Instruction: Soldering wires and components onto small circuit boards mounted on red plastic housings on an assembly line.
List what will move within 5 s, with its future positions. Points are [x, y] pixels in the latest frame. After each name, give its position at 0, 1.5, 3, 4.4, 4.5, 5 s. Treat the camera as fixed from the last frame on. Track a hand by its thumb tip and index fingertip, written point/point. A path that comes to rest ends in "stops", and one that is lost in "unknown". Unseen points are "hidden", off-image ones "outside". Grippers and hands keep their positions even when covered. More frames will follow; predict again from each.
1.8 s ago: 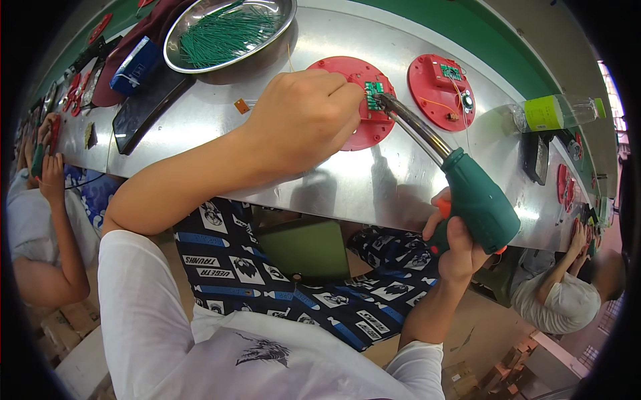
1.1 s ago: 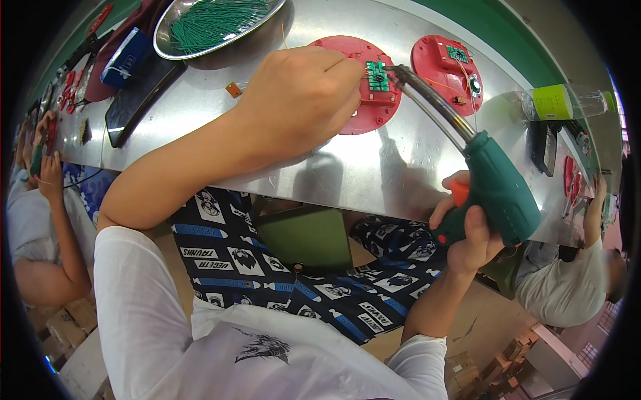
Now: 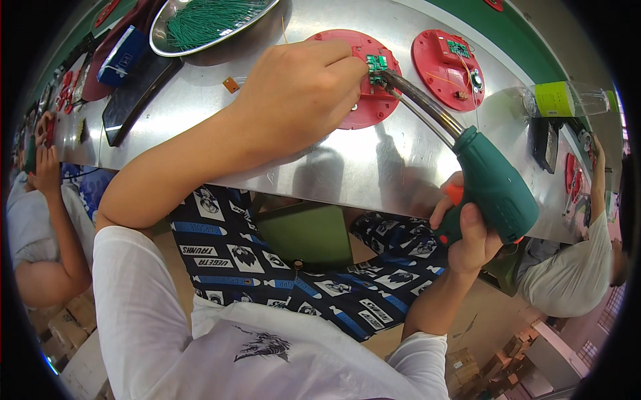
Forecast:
green soldering gun: [495, 181] [540, 187] [540, 181] [500, 194] [512, 198] [511, 197]
red round housing with circuit board: [353, 79] outside outside stops
left hand: [352, 83]/[358, 73] outside outside [351, 95]/[352, 91] [352, 95]/[352, 91] [355, 94]/[357, 86]
right hand: [466, 208]/[472, 160] [532, 190]/[518, 169] [530, 186]/[514, 167] [478, 214]/[480, 168] [491, 215]/[493, 167] [494, 217]/[490, 167]

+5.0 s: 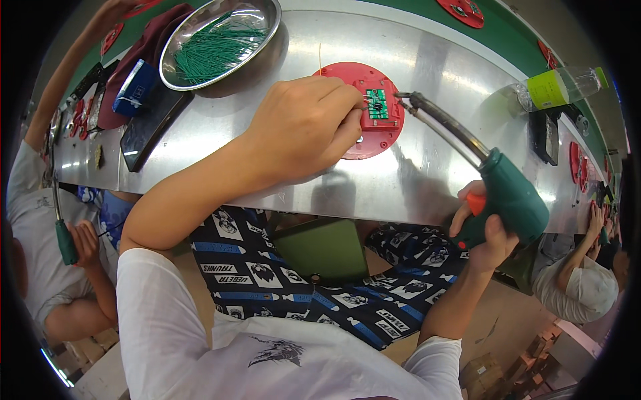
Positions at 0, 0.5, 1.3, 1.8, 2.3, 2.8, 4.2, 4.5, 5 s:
green soldering gun: [511, 195] [500, 202] [503, 208] [490, 205] [509, 201] [519, 201] [552, 228] [553, 221] [555, 213]
red round housing with circuit board: hidden hidden hidden hidden hidden hidden [486, 16] [497, 26] [447, 39]
left hand: [353, 115]/[354, 107] [354, 111]/[359, 103] [350, 93]/[367, 73] [344, 123]/[352, 114] [344, 121]/[352, 111] [346, 120]/[352, 113] outside [498, 27]/[486, 14] [435, 18]/[440, 13]
right hand: [495, 216]/[489, 169] [473, 227]/[475, 180] [478, 231]/[483, 181] [462, 231]/[467, 186] [488, 225]/[487, 180] [500, 220]/[497, 178] [544, 225]/[536, 200] [545, 218]/[535, 197] [547, 208]/[536, 191]

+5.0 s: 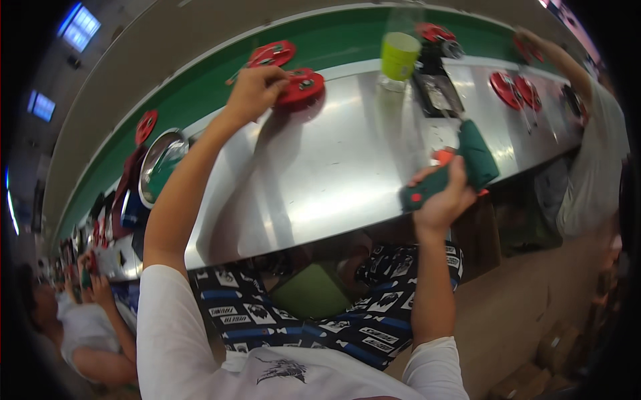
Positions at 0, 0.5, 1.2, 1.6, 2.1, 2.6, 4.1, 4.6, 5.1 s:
green soldering gun: [477, 155] [467, 136] [394, 120] [394, 121] [392, 120] [374, 145] [361, 158] [355, 165] [356, 165]
red round housing with circuit board: [298, 89] [261, 157] stops
left hand: [284, 80]/[287, 72] [248, 146]/[254, 143] [179, 129]/[180, 128] [186, 155]/[186, 150] [175, 141]/[174, 137] [218, 163]/[217, 156] [251, 168]/[249, 164] [252, 167]/[249, 164] [249, 162]/[247, 160]
right hand: [461, 158]/[443, 151] [462, 146]/[443, 145] [391, 133]/[375, 138] [391, 134]/[374, 139] [386, 134]/[374, 137] [361, 170]/[359, 143] [349, 186]/[344, 159] [343, 194]/[340, 168] [345, 195]/[341, 170]

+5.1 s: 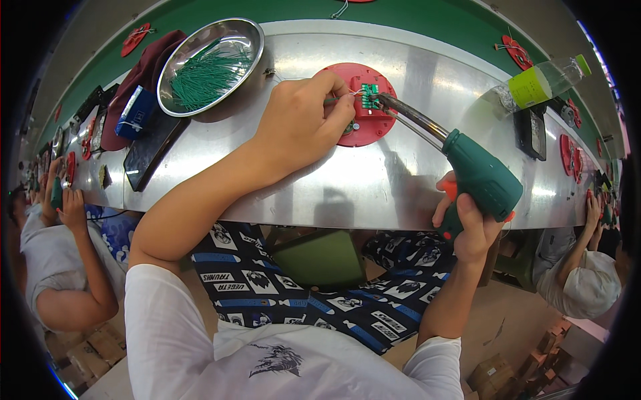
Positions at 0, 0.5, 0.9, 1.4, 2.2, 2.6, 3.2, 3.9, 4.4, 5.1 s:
green soldering gun: [483, 174] [491, 176] [483, 177] [479, 176] [510, 176] [518, 173] [532, 204] [532, 210] [537, 204] [549, 195]
red round housing with circuit board: [354, 104] [354, 104] [354, 104] [354, 104] [354, 104] [354, 104] [358, 96] outside stops
red round housing with circuit board: [436, 10] [436, 10] [436, 10] [436, 10] [436, 10] [436, 10] [436, 10] [442, 26] [372, 102] [334, 105]
left hand: [349, 101]/[343, 97] [351, 107]/[346, 101] [352, 107]/[348, 101] [352, 107]/[349, 99] [351, 108]/[347, 100] [350, 107]/[347, 97] [346, 112]/[355, 55] [433, 19]/[435, 17] [373, 79]/[370, 72] [227, 42]/[233, 38]
right hand: [460, 197]/[460, 167] [465, 197]/[468, 163] [460, 199]/[463, 159] [452, 198]/[457, 161] [489, 192]/[487, 157] [505, 184]/[491, 161] [516, 204]/[516, 181] [522, 204]/[518, 185] [530, 202]/[511, 181] [540, 198]/[519, 175]

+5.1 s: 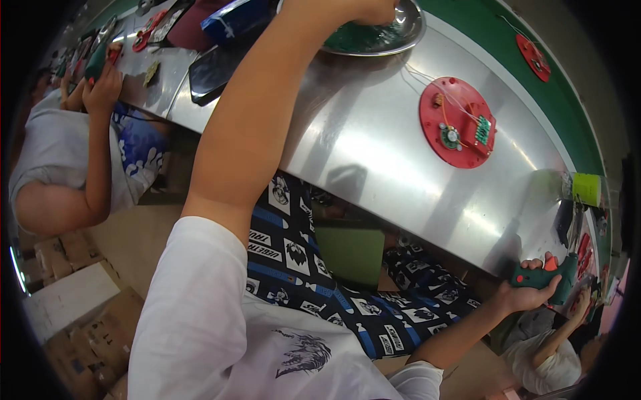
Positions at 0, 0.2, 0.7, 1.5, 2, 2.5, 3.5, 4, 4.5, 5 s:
green soldering gun: [564, 277] [564, 272] [558, 264] [553, 270] [534, 245] [539, 237] [542, 232] [539, 234] [541, 229] [538, 235]
left hand: [387, 8]/[389, 8] [379, 13]/[374, 10] [416, 6]/outside [446, 126]/[451, 121] [456, 128]/[461, 123] [462, 133]/[466, 128] stops
right hand: [557, 276]/[549, 250] [555, 272]/[547, 248] [551, 265]/[544, 246] [540, 277]/[536, 248] [509, 254]/[520, 230] [514, 247]/[522, 225] [520, 241]/[527, 218] [517, 244]/[524, 221] stops

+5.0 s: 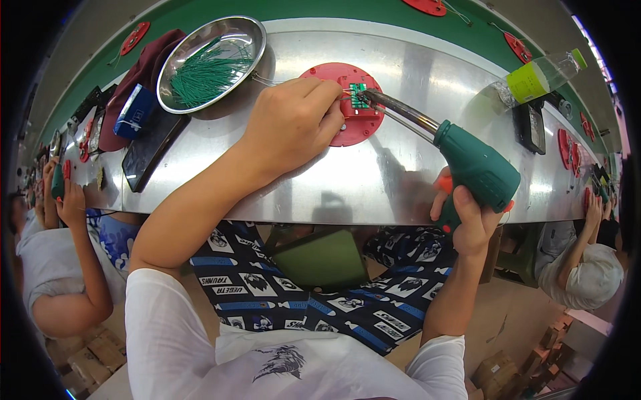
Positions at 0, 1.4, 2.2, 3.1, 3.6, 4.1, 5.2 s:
green soldering gun: [478, 165] [513, 169] [540, 203] [551, 230] [546, 213] [557, 199] [555, 201]
red round housing with circuit board: [340, 104] [340, 104] [343, 104] outside stops
red round housing with circuit board: [426, 5] [426, 5] [426, 5] [428, 5] [429, 5] [346, 99] [353, 129]
left hand: [336, 105]/[330, 102] [335, 108]/[333, 103] [329, 113]/[335, 77] [497, 38]/[496, 29] [420, 19]/outside [350, 101]/[368, 88] [355, 115]/[374, 99]
right hand: [456, 186]/[452, 160] [494, 185]/[489, 151] [525, 212]/[518, 177] [534, 211]/[536, 200] [533, 201]/[523, 188] [545, 185]/[534, 173] [541, 193]/[533, 183]

